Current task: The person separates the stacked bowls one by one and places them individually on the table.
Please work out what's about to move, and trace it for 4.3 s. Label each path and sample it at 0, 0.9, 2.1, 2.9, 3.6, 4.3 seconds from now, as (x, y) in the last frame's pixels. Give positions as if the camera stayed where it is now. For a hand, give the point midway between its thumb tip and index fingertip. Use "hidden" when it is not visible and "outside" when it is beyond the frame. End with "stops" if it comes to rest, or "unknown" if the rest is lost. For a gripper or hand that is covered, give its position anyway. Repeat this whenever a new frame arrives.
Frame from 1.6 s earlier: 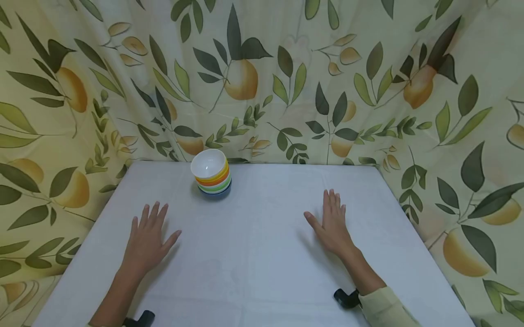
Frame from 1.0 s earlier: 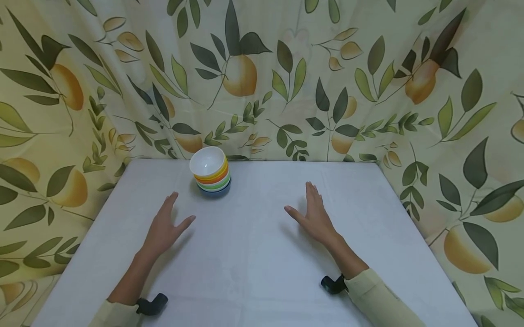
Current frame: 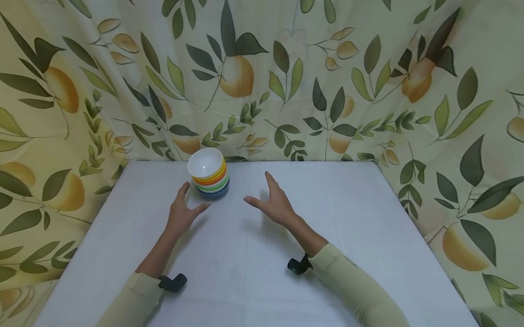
white bowl: (205, 163) (205, 163) (204, 163) (205, 163) (203, 159) (209, 150)
right hand: (265, 184) (240, 168) (216, 163) (216, 163) (215, 159) (220, 150)

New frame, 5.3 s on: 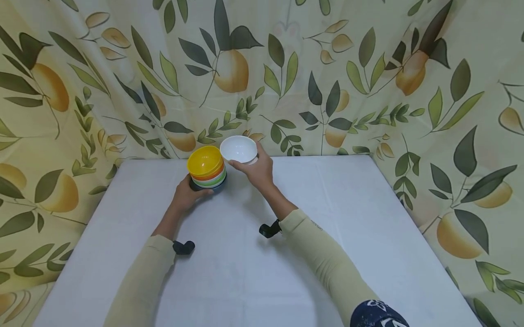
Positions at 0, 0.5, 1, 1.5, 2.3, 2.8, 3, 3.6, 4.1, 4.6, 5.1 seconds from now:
white bowl: (238, 150) (241, 162) (241, 170) (242, 173) stops
right hand: (249, 150) (254, 162) (253, 170) (257, 175) (257, 175) (256, 169) (251, 165) (223, 157) (213, 160) (215, 158) (216, 156)

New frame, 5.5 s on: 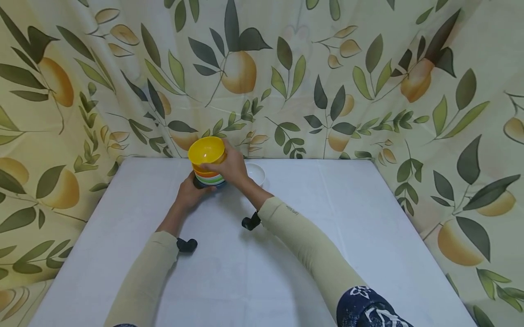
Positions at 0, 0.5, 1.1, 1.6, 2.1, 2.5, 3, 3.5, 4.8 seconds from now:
yellow bowl: (206, 152) (210, 151) (228, 150) (254, 150) (271, 155) (280, 159) (283, 169) (283, 174) (285, 177)
right hand: (218, 152) (224, 150) (243, 149) (267, 149) (285, 155) (292, 159) (295, 169) (297, 174) (299, 173)

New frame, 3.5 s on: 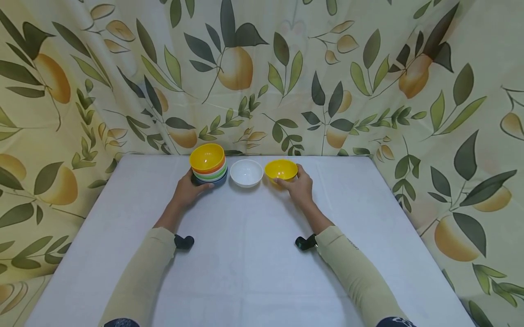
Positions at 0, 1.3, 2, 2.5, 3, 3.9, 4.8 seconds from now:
right hand: (295, 171) (297, 170) (274, 161) (260, 159) (246, 158) (228, 151) (219, 159)

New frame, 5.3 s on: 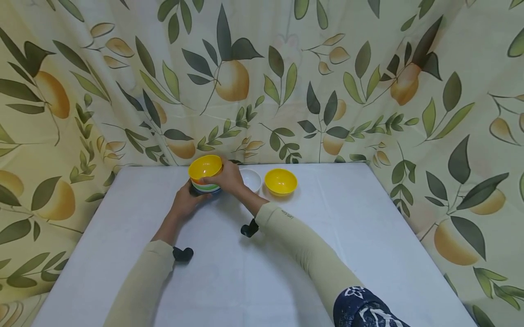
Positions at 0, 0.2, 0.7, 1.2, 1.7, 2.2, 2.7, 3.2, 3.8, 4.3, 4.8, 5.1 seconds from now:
yellow bowl: (206, 168) (205, 167) (203, 165) (209, 162) (222, 161) (241, 161) (258, 161) (269, 163) (286, 164) (296, 166) (310, 169) (314, 171)
right hand: (217, 168) (217, 168) (216, 163) (223, 162) (237, 161) (253, 161) (270, 161) (284, 163) (296, 165) (307, 168) (319, 171) (323, 172)

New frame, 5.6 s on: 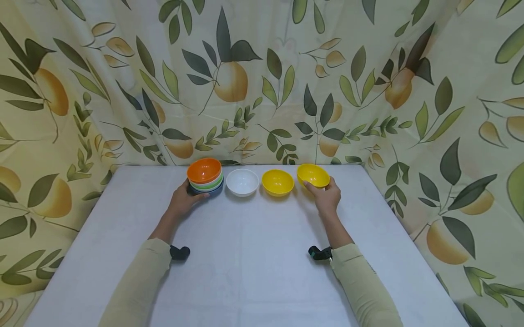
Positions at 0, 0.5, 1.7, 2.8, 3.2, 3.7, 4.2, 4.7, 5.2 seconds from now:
right hand: (322, 178) (323, 183) (321, 186) (323, 187) (327, 185) (324, 177) (311, 171) (290, 169) (269, 168)

